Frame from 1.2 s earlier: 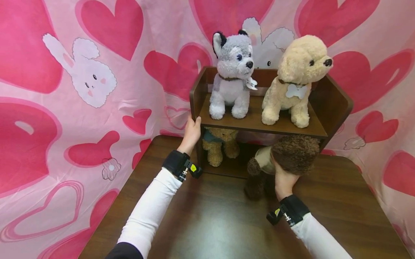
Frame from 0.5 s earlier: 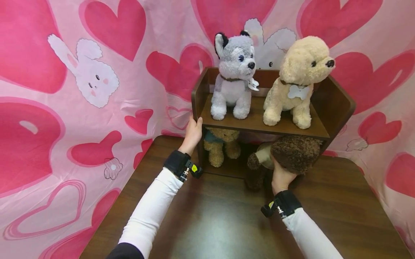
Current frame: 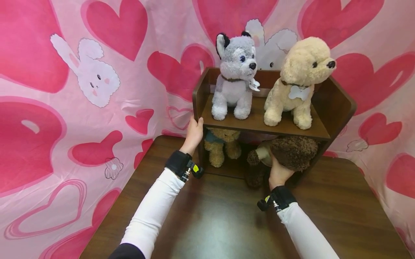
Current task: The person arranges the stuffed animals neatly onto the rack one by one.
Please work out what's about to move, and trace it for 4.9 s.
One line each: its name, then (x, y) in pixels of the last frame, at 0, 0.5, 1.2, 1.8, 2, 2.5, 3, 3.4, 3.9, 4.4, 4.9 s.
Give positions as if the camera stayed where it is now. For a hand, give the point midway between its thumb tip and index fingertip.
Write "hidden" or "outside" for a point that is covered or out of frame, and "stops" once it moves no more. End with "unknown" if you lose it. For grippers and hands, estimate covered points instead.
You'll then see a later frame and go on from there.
dark brown teddy bear in a beige shirt: (271, 155) (269, 152) (268, 152) (268, 152) (267, 152) (265, 150) (264, 153) (263, 154) (261, 157) (267, 153) (267, 153)
right hand: (285, 151) (287, 150) (287, 150) (287, 149) (286, 147) (286, 140) (285, 138) (280, 138) (267, 142) (257, 155) (260, 167)

